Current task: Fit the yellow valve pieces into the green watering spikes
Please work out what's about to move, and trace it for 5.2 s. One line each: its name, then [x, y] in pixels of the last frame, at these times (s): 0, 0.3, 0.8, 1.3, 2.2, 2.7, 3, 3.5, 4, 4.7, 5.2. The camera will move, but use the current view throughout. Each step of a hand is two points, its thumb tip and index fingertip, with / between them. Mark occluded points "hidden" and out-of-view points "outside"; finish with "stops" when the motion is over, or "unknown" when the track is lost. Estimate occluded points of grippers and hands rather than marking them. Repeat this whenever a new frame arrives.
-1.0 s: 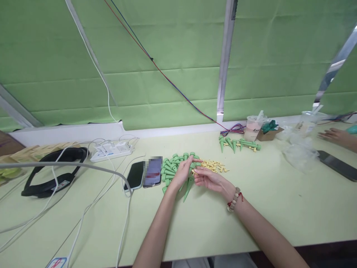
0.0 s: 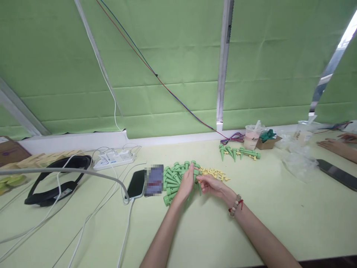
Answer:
left hand: [193, 164]/[200, 171] [194, 166]/[199, 173] [195, 167]/[197, 174] [191, 165]/[196, 170] [199, 168]/[201, 174] [193, 163]/[199, 172] [196, 164]/[200, 175] [195, 164]/[198, 173] [192, 163]/[197, 173] stops
right hand: [195, 177]/[199, 184] [195, 182]/[199, 188] [193, 182]/[198, 184] [196, 173]/[190, 184] [192, 184]/[195, 188] [194, 177]/[193, 181] [196, 180]/[198, 181] [196, 178]/[195, 180] [195, 178]/[199, 180] [195, 179]/[192, 182] [195, 179]/[194, 179]

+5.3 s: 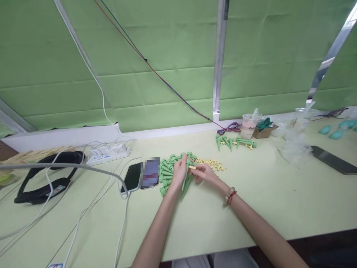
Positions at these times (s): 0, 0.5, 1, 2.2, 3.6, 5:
right hand: [190, 170]/[189, 174] [190, 169]/[189, 169] [192, 170]/[194, 172] [190, 173]/[191, 179] [192, 172]/[197, 173] [190, 170]/[189, 177]

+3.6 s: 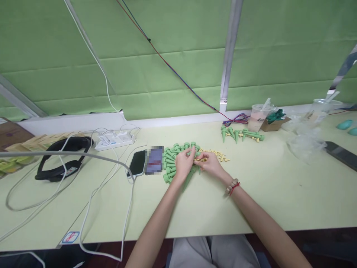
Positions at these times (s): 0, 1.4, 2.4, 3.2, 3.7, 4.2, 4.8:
left hand: [196, 148]/[196, 155] [194, 145]/[199, 155] [192, 144]/[193, 156] [192, 144]/[197, 154] [190, 145]/[188, 159] [190, 144]/[195, 154] [194, 145]/[196, 153]
right hand: [194, 161]/[199, 162] [192, 159]/[191, 165] [195, 156]/[192, 165] [194, 158]/[193, 160] stops

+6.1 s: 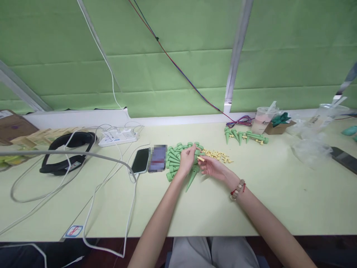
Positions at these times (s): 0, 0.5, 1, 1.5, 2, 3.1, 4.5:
yellow valve piece: [201, 159] [199, 162] [207, 157] [212, 152] hidden hidden hidden
green watering spike: [257, 136] [257, 136] [257, 136] [257, 136] [257, 136] [256, 138] [235, 152]
left hand: [196, 143]/[202, 152] [198, 147]/[196, 159] [185, 142]/[186, 156] [194, 147]/[189, 149] [202, 153]/[203, 149] [227, 181]/[232, 179] [223, 174]/[227, 171]
right hand: [198, 156]/[198, 160] [195, 162]/[199, 165] [204, 155]/[207, 160] [211, 152]/[211, 152] [235, 150]/[233, 146] [243, 143]/[248, 140] [241, 155]/[239, 150]

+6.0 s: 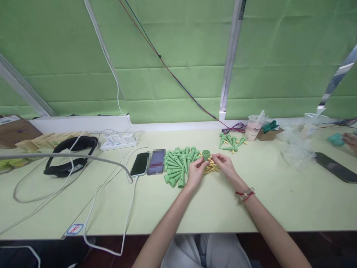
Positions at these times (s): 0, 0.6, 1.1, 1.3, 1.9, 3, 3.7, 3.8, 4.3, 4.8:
green watering spike: [206, 156] [206, 161] [207, 168] [206, 161] [210, 157] [203, 157] [203, 157] [203, 158] [200, 154] [205, 163]
left hand: [211, 161]/[207, 167] [211, 162]/[210, 166] [210, 163]/[213, 166] [209, 160]/[211, 163] [207, 162]/[210, 157] [207, 159]/[205, 162] [207, 158]/[206, 163] [207, 158]/[207, 164] [199, 153]/[206, 160] [206, 156]/[209, 165]
right hand: [212, 156]/[211, 158] [211, 157]/[212, 161] [211, 159]/[213, 162] [211, 157]/[211, 158] [214, 160]/[217, 162] [208, 158]/[209, 163] [209, 156]/[210, 167] [208, 157]/[212, 168] [207, 160]/[207, 158] [209, 159]/[211, 167]

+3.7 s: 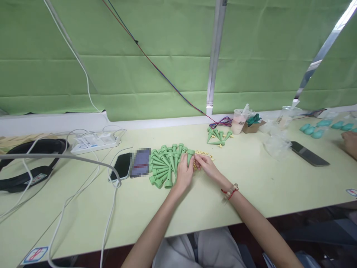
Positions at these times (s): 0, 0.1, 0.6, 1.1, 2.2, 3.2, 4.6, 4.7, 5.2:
green watering spike: [190, 156] [190, 157] [186, 153] [192, 162] [196, 160] [196, 160] [195, 160] [192, 157] [188, 158]
yellow valve piece: [196, 155] [196, 155] [192, 155] [197, 156] [202, 155] [203, 159] [200, 159] [199, 155] [194, 156]
left hand: [194, 157]/[194, 161] [194, 157]/[195, 162] [186, 151]/[193, 158] [193, 154]/[197, 163] [204, 160]/[199, 166] [202, 159]/[195, 173] [201, 158]/[197, 170] [198, 156]/[195, 167] [193, 157]/[194, 162]
right hand: [195, 155]/[197, 165] [195, 155]/[199, 166] [194, 158]/[194, 156] [196, 157]/[199, 165] [202, 155]/[204, 169] [203, 158]/[206, 171] [199, 159]/[203, 169] [199, 157]/[200, 165] [193, 159]/[194, 160]

